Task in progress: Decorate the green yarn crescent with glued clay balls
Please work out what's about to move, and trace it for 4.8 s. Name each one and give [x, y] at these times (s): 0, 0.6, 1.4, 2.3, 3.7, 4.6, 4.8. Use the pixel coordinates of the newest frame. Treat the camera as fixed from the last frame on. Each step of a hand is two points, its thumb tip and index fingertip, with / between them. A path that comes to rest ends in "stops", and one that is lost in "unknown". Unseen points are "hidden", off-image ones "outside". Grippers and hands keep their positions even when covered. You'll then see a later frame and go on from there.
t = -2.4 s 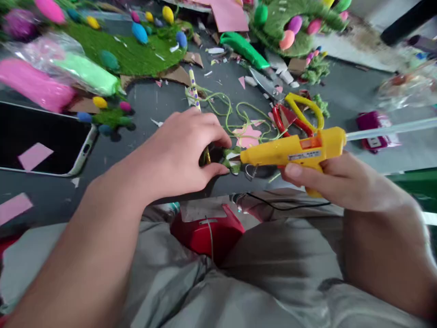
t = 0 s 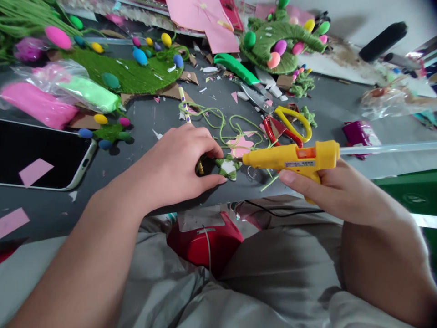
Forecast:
yellow hot glue gun: [299, 160] [359, 113] stops
small green yarn-wrapped star: [228, 168] [230, 165] [230, 165] [230, 165] [241, 122] [243, 131] [245, 131]
left hand: [223, 177]/[220, 163] [218, 138]/[222, 135] [223, 139]/[228, 138] [214, 170]/[210, 156] [233, 132]/[222, 125] [236, 132]/[234, 126] [237, 132]/[234, 126]
right hand: [278, 181]/[296, 193] [334, 118]/[335, 132] [311, 136]/[311, 131] [238, 141]/[232, 144] [254, 122]/[254, 131] [256, 128]/[249, 127] [256, 128]/[250, 123]

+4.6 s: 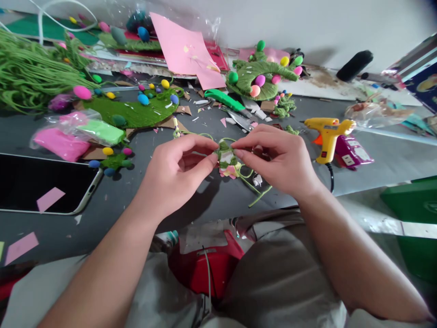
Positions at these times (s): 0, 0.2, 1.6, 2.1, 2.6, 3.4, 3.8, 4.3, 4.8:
small green yarn-wrapped star: [225, 155] [227, 154] [226, 158] [225, 163] [226, 163] [232, 168] [233, 170] [230, 161] [229, 161]
left hand: [219, 156]/[218, 151] [220, 156]/[219, 150] [221, 160]/[222, 158] [220, 163]/[222, 161] [220, 162]/[221, 161] [232, 163]/[228, 163] [232, 167]/[226, 166] [233, 160]/[224, 160] [234, 158]/[226, 156]
right hand: [236, 152]/[231, 151] [235, 152]/[232, 148] [229, 157]/[230, 157] [230, 160]/[233, 162] [231, 159]/[232, 163] [230, 157]/[230, 158] [230, 159]/[228, 160] [227, 153]/[234, 157] [227, 155]/[232, 161]

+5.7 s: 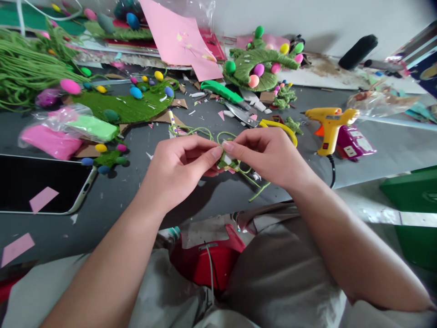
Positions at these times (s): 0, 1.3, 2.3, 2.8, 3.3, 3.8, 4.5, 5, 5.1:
small green yarn-wrapped star: [226, 158] [226, 148] [223, 151] [224, 152] [225, 154] [226, 152] [223, 150] stops
left hand: [229, 151]/[224, 152] [229, 153]/[221, 141] [229, 152]/[220, 149] [231, 152]/[222, 150] [232, 154]/[222, 153] [228, 152]/[225, 145] [226, 150]/[220, 144] [230, 154]/[221, 147] [232, 154]/[222, 148]
right hand: [219, 145]/[232, 161] [226, 140]/[231, 151] [220, 143]/[228, 152] [219, 144]/[227, 151] [219, 143]/[226, 152] [229, 143]/[232, 154] [227, 140]/[229, 141] [217, 146]/[226, 148] [216, 146]/[227, 148]

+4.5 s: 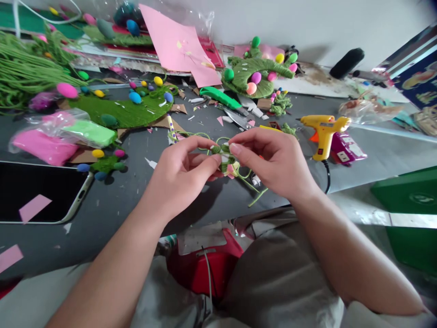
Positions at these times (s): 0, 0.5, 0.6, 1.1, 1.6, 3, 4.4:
yellow hot glue gun: [324, 128] [324, 128] [324, 128] [324, 128] [324, 128] [325, 128] [287, 171]
small green yarn-wrapped star: [223, 157] [223, 159] [223, 159] [223, 157] [223, 157] [216, 144] [224, 150]
left hand: [227, 156]/[220, 150] [231, 160]/[222, 153] [233, 161]/[223, 154] [228, 155]/[223, 154] [230, 158]/[222, 152] [219, 154]/[216, 139] [232, 159]/[229, 148]
right hand: [228, 147]/[230, 148] [218, 153]/[227, 154] [218, 153]/[227, 154] [224, 152]/[228, 159] [224, 152]/[226, 154] [309, 140]/[324, 150] [255, 183]/[247, 176]

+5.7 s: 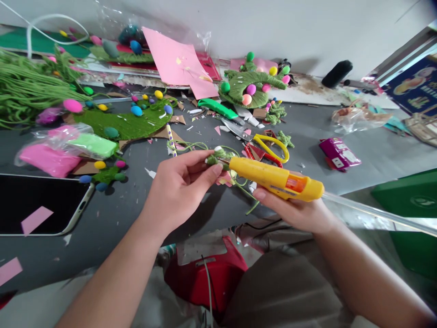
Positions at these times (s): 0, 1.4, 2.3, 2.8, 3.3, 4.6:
yellow hot glue gun: [281, 181] [285, 179] [336, 128] [329, 132] [321, 136] [321, 136]
small green yarn-wrapped star: [219, 160] [217, 155] [218, 158] [226, 163] [230, 168] [230, 177]
left hand: [228, 168]/[224, 158] [226, 163]/[219, 155] [225, 164]/[222, 155] [230, 167]/[224, 156] [235, 173]/[231, 162] [235, 176]/[236, 168]
right hand: [251, 195]/[239, 183] [254, 192]/[259, 196] [316, 136]/[309, 140] unknown

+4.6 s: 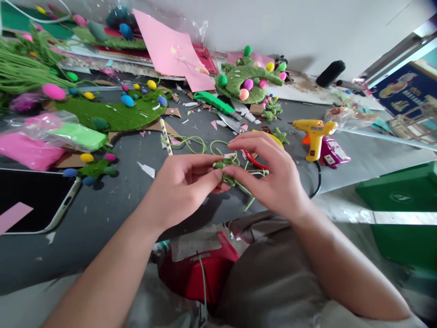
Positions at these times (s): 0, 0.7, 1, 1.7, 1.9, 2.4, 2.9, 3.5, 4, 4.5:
small green yarn-wrapped star: [227, 171] [228, 171] [229, 171] [223, 165] [224, 169] [221, 163] [223, 165] [222, 163] [215, 163] [215, 167]
left hand: [232, 170]/[233, 162] [233, 173]/[235, 165] [233, 172]/[232, 164] [228, 169]/[225, 148] [229, 170]/[229, 155] [230, 166]/[221, 154] [230, 171]/[226, 156] [230, 168]/[224, 153] [229, 172]/[221, 154] [226, 161]/[223, 153]
right hand: [227, 167]/[228, 152] [228, 165]/[226, 155] [248, 142]/[245, 149] [236, 164]/[230, 155] [234, 162]/[231, 161] [236, 165]/[231, 164] [229, 154]/[231, 157] [227, 155]/[226, 156] [227, 165]/[225, 158] [226, 172]/[222, 169]

